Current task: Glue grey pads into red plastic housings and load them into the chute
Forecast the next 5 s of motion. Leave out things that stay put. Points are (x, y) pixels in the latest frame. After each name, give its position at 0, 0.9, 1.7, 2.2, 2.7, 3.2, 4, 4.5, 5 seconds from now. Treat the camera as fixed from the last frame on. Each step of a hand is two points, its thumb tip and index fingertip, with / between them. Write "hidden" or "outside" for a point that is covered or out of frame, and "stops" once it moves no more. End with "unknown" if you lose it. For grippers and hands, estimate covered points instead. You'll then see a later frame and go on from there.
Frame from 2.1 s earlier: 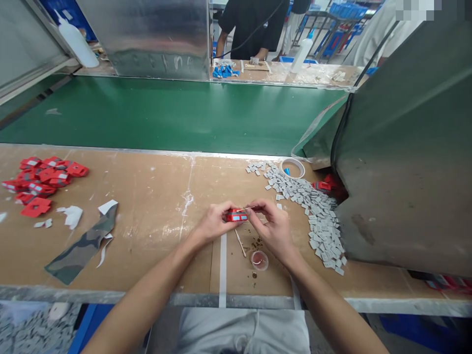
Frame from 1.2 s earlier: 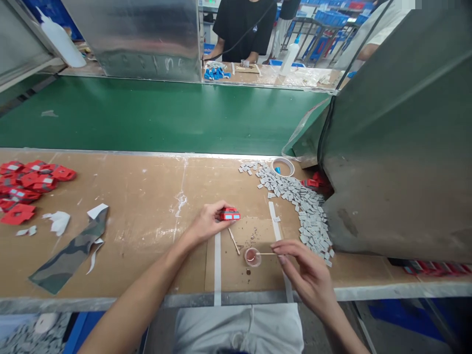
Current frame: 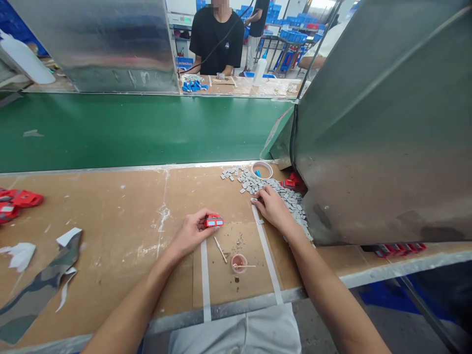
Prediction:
red plastic housing with grey pads: (213, 221) (220, 223) (221, 225) (222, 226) (221, 227) (220, 230) (222, 229) (226, 220) (229, 221)
small grey pad: (254, 201) (239, 206) (229, 219) (229, 223) (227, 224) (227, 229) hidden hidden hidden
left hand: (219, 227)/(218, 221) (223, 229)/(221, 211) (223, 229)/(223, 216) (224, 230)/(224, 219) (221, 230)/(221, 224) (216, 232)/(222, 224) (217, 232)/(225, 225) (221, 225)/(223, 223) (223, 225)/(223, 229)
right hand: (255, 200)/(256, 200) (238, 208)/(237, 207) (229, 220)/(228, 220) (229, 222)/(230, 227) (229, 224)/(229, 231) (227, 227)/(225, 229) (230, 228)/(225, 221) stops

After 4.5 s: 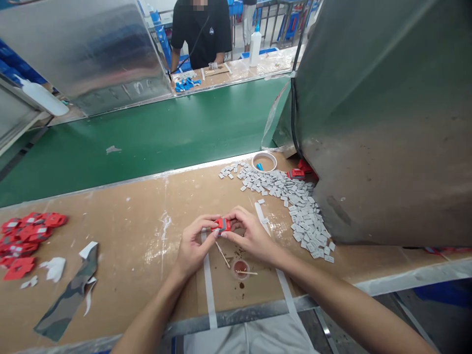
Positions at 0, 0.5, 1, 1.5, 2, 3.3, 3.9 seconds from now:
left hand: (217, 231)/(219, 229) (219, 232)/(219, 236) (218, 232)/(219, 233) (219, 228)/(217, 215) (222, 232)/(223, 216) (221, 236)/(225, 225) (222, 235)/(224, 224)
right hand: (221, 233)/(221, 225) (223, 233)/(222, 224) (224, 233)/(221, 224) (221, 224)/(222, 214) (225, 226)/(222, 226) (228, 230)/(232, 235) (229, 231)/(232, 234)

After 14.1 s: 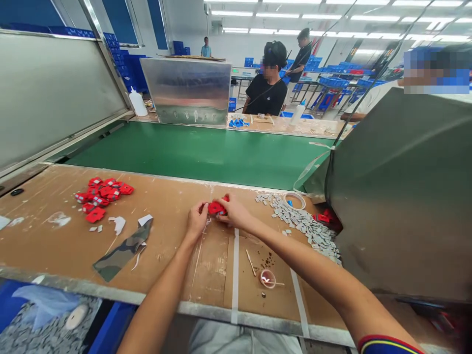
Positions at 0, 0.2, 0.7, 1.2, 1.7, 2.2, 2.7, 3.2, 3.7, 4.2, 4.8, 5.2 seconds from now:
thin wooden glue stick: (275, 283) (275, 283) (275, 283) (275, 283) (275, 283) (275, 283) (275, 283) (272, 281) (269, 279) (270, 272) (277, 266) (270, 236)
red plastic housing with grey pads: hidden hidden (254, 224) (267, 230) (262, 235) (254, 235) (254, 232) (259, 230) (249, 221) (255, 229) (261, 238) (261, 241)
left hand: (210, 203)/(212, 205) (213, 206)/(217, 203) (236, 225)/(238, 212) (259, 235)/(265, 216) (266, 248)/(269, 224) (262, 248)/(259, 235) (262, 241)/(259, 231) (263, 238)/(261, 227) (256, 229)/(252, 215) (261, 232)/(261, 227) (267, 246)/(264, 236) (264, 247)/(262, 242)
right hand: (218, 217)/(214, 202) (218, 223)/(215, 203) (251, 230)/(248, 220) (273, 222)/(260, 225) (267, 229)/(258, 225) (292, 269)/(279, 254) (284, 278)/(278, 277) (287, 299)/(278, 288) (278, 290)/(274, 293) (269, 266)/(268, 276) (280, 256)/(282, 262) (278, 233)/(278, 237)

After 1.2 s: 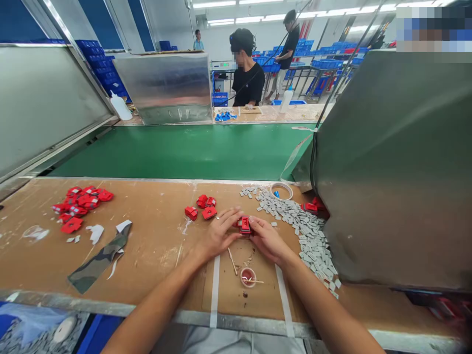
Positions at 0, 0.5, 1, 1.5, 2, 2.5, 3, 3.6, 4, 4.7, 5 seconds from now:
thin wooden glue stick: (254, 281) (254, 281) (254, 281) (254, 281) (251, 280) (247, 278) (248, 271) (253, 264) (250, 232) (247, 232) (246, 232)
red plastic housing with grey pads: (245, 226) (240, 232) (233, 232) (233, 229) (236, 227) (225, 218) (233, 226) (240, 235) (241, 238) stops
left hand: (238, 232)/(242, 212) (243, 246)/(247, 220) (242, 245)/(240, 232) (240, 238)/(239, 228) (239, 236)/(239, 223) (231, 226)/(230, 211) (237, 229)/(241, 223) (246, 243)/(245, 233) (243, 244)/(242, 239) stops
right hand: (249, 218)/(239, 221) (243, 226)/(238, 221) (267, 266)/(257, 250) (259, 277)/(254, 276) (264, 299)/(255, 288) (254, 290)/(250, 294) (245, 265)/(245, 276) (253, 254)/(257, 259) (254, 228)/(255, 233) (250, 232)/(251, 236) (250, 231)/(252, 237)

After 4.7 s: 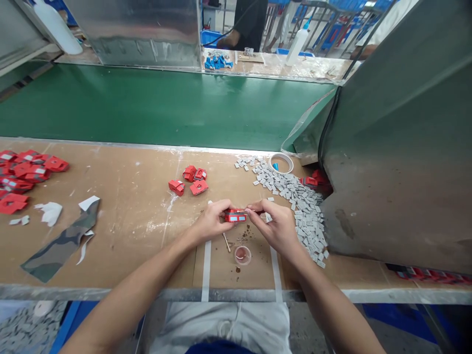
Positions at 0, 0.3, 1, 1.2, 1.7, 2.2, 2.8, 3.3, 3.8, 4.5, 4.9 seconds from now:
thin wooden glue stick: (242, 209) (241, 210) (250, 254) stops
small grey pad: hidden hidden hidden hidden (272, 200) (260, 202) (257, 213) (247, 209) (243, 212) stops
left hand: (236, 222)/(235, 218) (236, 222)/(235, 218) (239, 222)/(238, 216) (239, 222)/(238, 215) (238, 223)/(244, 207) (241, 223)/(241, 211) (236, 222)/(240, 204) (238, 220)/(238, 204) (238, 221)/(239, 205) (239, 217)/(238, 208) (237, 218)/(240, 210)
right hand: (248, 211)/(248, 216) (248, 211)/(250, 217) (270, 219)/(264, 210) (279, 193)/(273, 191) (277, 200)/(275, 199) (263, 199)/(262, 199) (257, 212)/(253, 212) (247, 209)/(244, 209) (243, 210)/(243, 212) (244, 213)/(241, 216) (243, 214)/(242, 216)

